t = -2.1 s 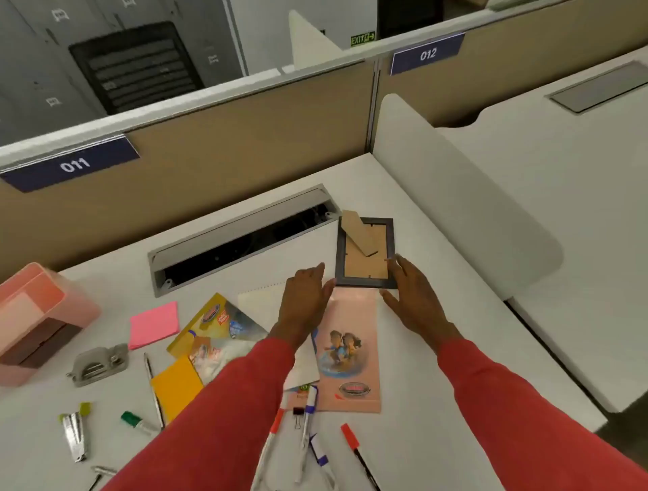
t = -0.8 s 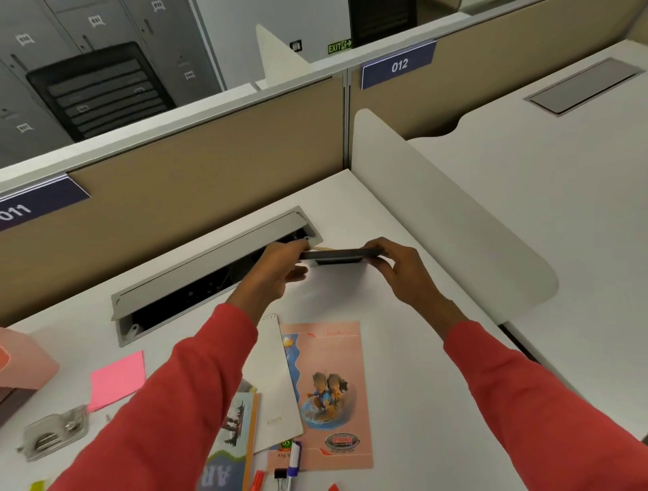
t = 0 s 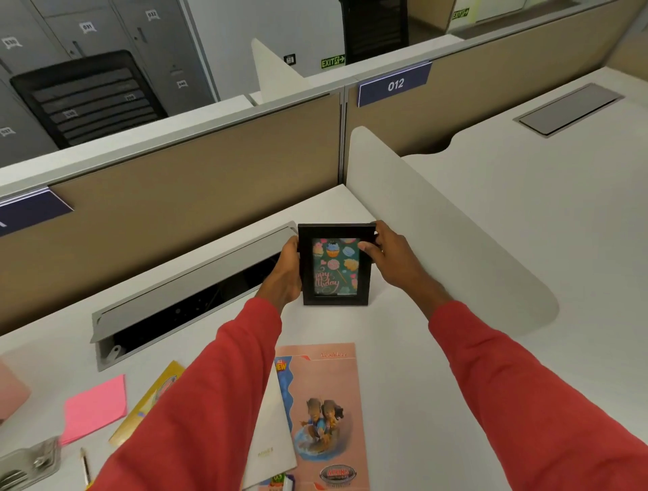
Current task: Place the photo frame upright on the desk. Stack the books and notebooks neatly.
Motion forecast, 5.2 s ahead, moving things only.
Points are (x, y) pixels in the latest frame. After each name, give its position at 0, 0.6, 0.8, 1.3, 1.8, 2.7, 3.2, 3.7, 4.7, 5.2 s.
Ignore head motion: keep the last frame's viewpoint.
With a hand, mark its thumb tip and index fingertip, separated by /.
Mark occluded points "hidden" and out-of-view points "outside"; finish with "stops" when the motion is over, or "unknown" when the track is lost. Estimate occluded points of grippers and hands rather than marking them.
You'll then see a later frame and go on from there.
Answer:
large pink notebook: (324, 415) (324, 415) (324, 415) (324, 415) (321, 410) (376, 391) (382, 396) (399, 385) stops
white spiral notepad: (271, 430) (271, 430) (271, 430) (271, 430) (271, 430) (271, 430) (271, 430) (250, 407) (270, 430) outside
left hand: (298, 237)/(327, 250) (296, 287)/(316, 287) (295, 298)/(319, 296) (290, 344)/(275, 319) (310, 441)/(294, 402) (288, 478)/(283, 429) (279, 474)/(271, 429) (255, 464)/(236, 426) (224, 461)/(211, 432) outside/(164, 477)
right hand: (361, 241)/(366, 234) (382, 286)/(368, 277) (375, 292)/(368, 281) (377, 339)/(383, 328) (327, 468)/(343, 418) (429, 435)/(413, 392) (410, 414)/(398, 375) (252, 382)/(258, 331) (284, 374)/(281, 346) (211, 437)/(212, 410)

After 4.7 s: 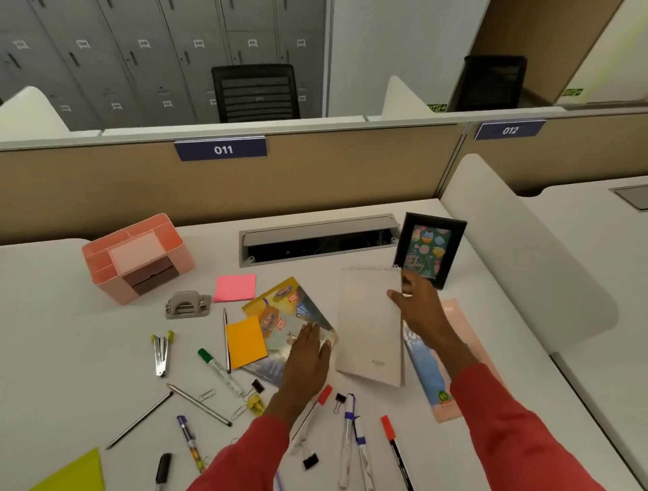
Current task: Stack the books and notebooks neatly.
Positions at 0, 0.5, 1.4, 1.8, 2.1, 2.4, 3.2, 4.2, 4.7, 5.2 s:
white spiral notepad: (371, 324) (324, 341) (218, 371) (227, 369) (240, 373) (264, 442) (263, 435) (265, 435) (288, 453) (301, 455)
grey ARUN notebook with hiker: (279, 342) (279, 342) (289, 348) (308, 355) (318, 349) (283, 370) (254, 371) (238, 378) hidden hidden
yellow notebook with fish: (289, 302) (289, 302) (289, 302) (289, 302) (289, 302) (289, 302) (287, 311) (296, 346) (281, 381) (294, 382)
left hand: (326, 340)/(315, 325) (288, 321)/(302, 322) (177, 364)/(185, 350) (188, 362)/(196, 348) (203, 367)/(211, 349) (224, 368)/(239, 364) (219, 374)/(228, 364) (217, 372)/(229, 363) (233, 380)/(255, 371) (253, 377)/(271, 369)
right hand: (389, 292)/(390, 275) (348, 300)/(348, 288) (272, 362)/(299, 315) (311, 334)/(314, 332) (331, 328)/(335, 321) (305, 359)/(313, 348) (288, 333)/(321, 310) (310, 349)/(324, 331) (300, 384)/(313, 364) (316, 380)/(329, 363)

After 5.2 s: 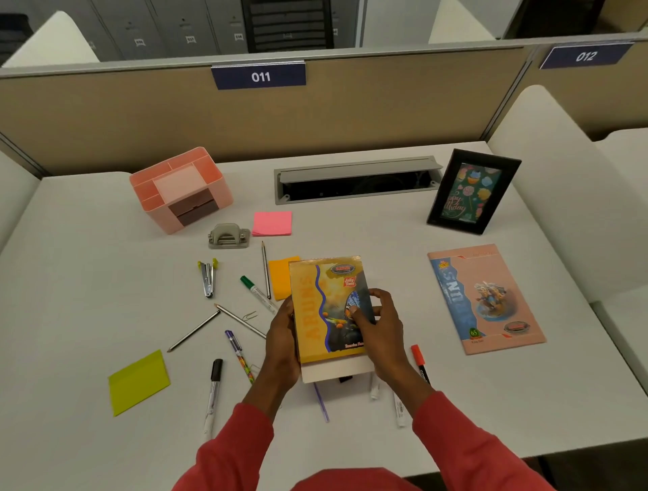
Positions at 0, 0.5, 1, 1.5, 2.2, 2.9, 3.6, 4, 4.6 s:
large pink notebook: (485, 298) (485, 298) (485, 298) (485, 298) (485, 298) (485, 298) (485, 298) (498, 341) (493, 337)
white spiral notepad: (337, 368) (391, 355) (489, 340) (485, 337) (491, 336) (494, 335) (487, 334) (490, 332) (489, 326)
yellow notebook with fish: (331, 309) (388, 297) (475, 286) (465, 287) (467, 287) (469, 287) (467, 287) (468, 287) (474, 279)
left hand: (296, 298)/(312, 293) (357, 284)/(372, 281) (465, 286)/(457, 278) (470, 299)/(454, 286) (452, 296)/(462, 291) (465, 303)/(463, 302) (465, 301)/(460, 305) (463, 301)/(465, 300) (452, 289)/(429, 273)
right hand: (354, 306)/(367, 292) (410, 299)/(416, 290) (498, 287)/(506, 279) (489, 286)/(497, 279) (503, 290)/(506, 282) (524, 299)/(518, 299) (529, 310)/(518, 304) (535, 304)/(526, 294) (524, 300)/(529, 287)

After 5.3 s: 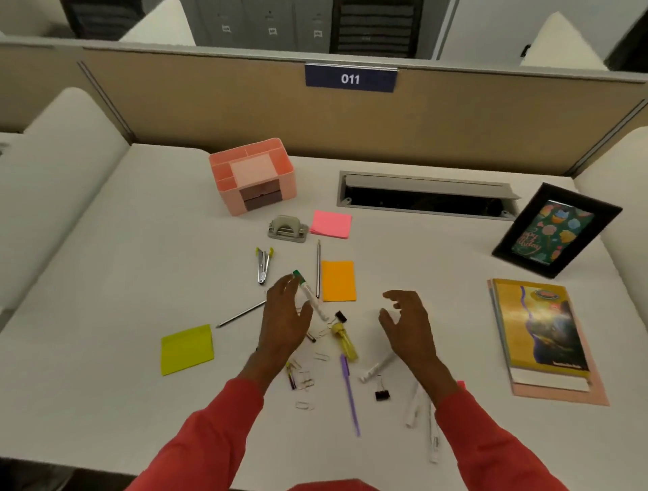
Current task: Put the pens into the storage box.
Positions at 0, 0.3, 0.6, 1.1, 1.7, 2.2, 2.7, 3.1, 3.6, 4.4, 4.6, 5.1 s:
green-capped marker: (310, 295) (310, 295) (296, 274) (210, 145) (216, 169) (224, 160) stops
black-capped marker: (250, 377) (250, 377) (250, 377) (250, 377) (250, 377) (250, 377) (259, 368) (214, 178) (225, 165) stops
red-capped marker: (461, 385) (461, 385) (461, 385) (461, 385) (461, 385) (461, 385) (461, 385) (461, 385) (461, 385) (461, 385) (461, 385) (472, 355)
left hand: (309, 303)/(296, 278) (260, 308)/(253, 283) (236, 292)/(231, 272) (235, 295)/(230, 275) (233, 294)/(230, 273) (231, 298)/(230, 277) (229, 301)/(229, 276) (229, 299)/(228, 271) (233, 307)/(232, 276) (317, 312)/(314, 289) (360, 343)/(362, 320) (396, 353)/(396, 334)
right hand: (383, 313)/(385, 297) (304, 292)/(307, 278) (297, 275)/(293, 256) (217, 137)/(215, 128) (217, 160)/(211, 154) (258, 297)/(258, 294) (248, 346)/(254, 333) (216, 171)/(218, 160) (221, 158)/(218, 150) (379, 334)/(378, 318) (449, 378)/(453, 362) (468, 354)/(470, 344)

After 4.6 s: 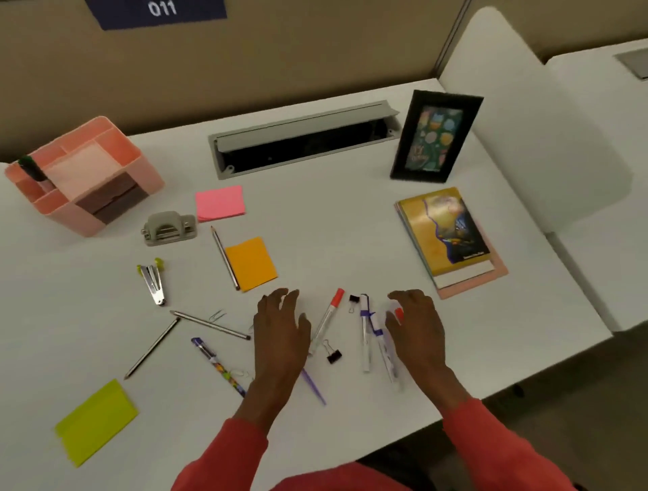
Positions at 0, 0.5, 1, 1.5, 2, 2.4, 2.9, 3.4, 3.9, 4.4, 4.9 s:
red-capped marker: (400, 315) (404, 285) (75, 171) (28, 178) (35, 180) stops
red-capped marker: (326, 320) (326, 320) (326, 320) (326, 320) (326, 320) (326, 320) (326, 320) (326, 320) (299, 313) (130, 306) (67, 312)
blue-capped marker: (366, 334) (366, 334) (366, 334) (366, 334) (366, 334) (366, 334) (366, 334) (366, 334) (341, 298) (46, 180) outside
left hand: (300, 319)/(293, 295) (338, 312)/(332, 293) (211, 312)/(204, 293) (137, 315)/(136, 301) (143, 320)/(129, 303) (146, 327)/(136, 309) (150, 319)/(140, 309) (288, 294)/(283, 281) (298, 283)/(296, 281) (100, 288)/(98, 282) (41, 301)/(36, 296)
right hand: (391, 312)/(390, 297) (400, 286)/(400, 276) (85, 147)/(80, 135) (3, 158)/outside (110, 215)/(98, 199) (358, 282)/(348, 272) (330, 299)/(340, 289) (335, 307)/(344, 292) (334, 290)/(335, 270) (78, 163)/(76, 152) outside

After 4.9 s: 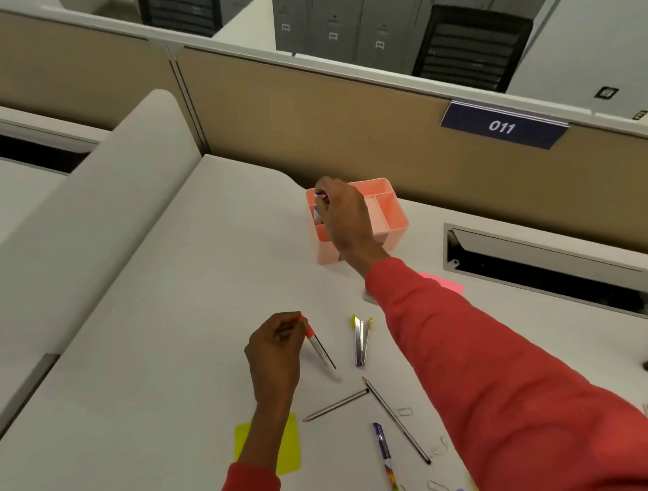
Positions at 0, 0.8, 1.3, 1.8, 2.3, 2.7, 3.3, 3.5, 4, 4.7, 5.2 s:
red-capped marker: (321, 347) (342, 246) (324, 207) stops
blue-capped marker: hidden hidden hidden hidden hidden outside (452, 329) (381, 239) (330, 201) (330, 211) (330, 211)
left hand: (303, 322)/(305, 318) (315, 265)/(298, 251) (302, 296)/(296, 279) (333, 308)/(324, 286) outside/(524, 470) outside (332, 354)/(318, 328) (301, 340)/(288, 318) (293, 345)/(287, 312) (295, 352)/(289, 316) (350, 389)/(349, 357)
right hand: (323, 198)/(320, 196) (342, 233)/(344, 218) (327, 195)/(327, 194) (359, 248)/(356, 236) outside outside (481, 333)/(484, 316) (406, 238)/(409, 223) (339, 190)/(337, 189) (361, 233)/(355, 225) (436, 425)/(429, 416)

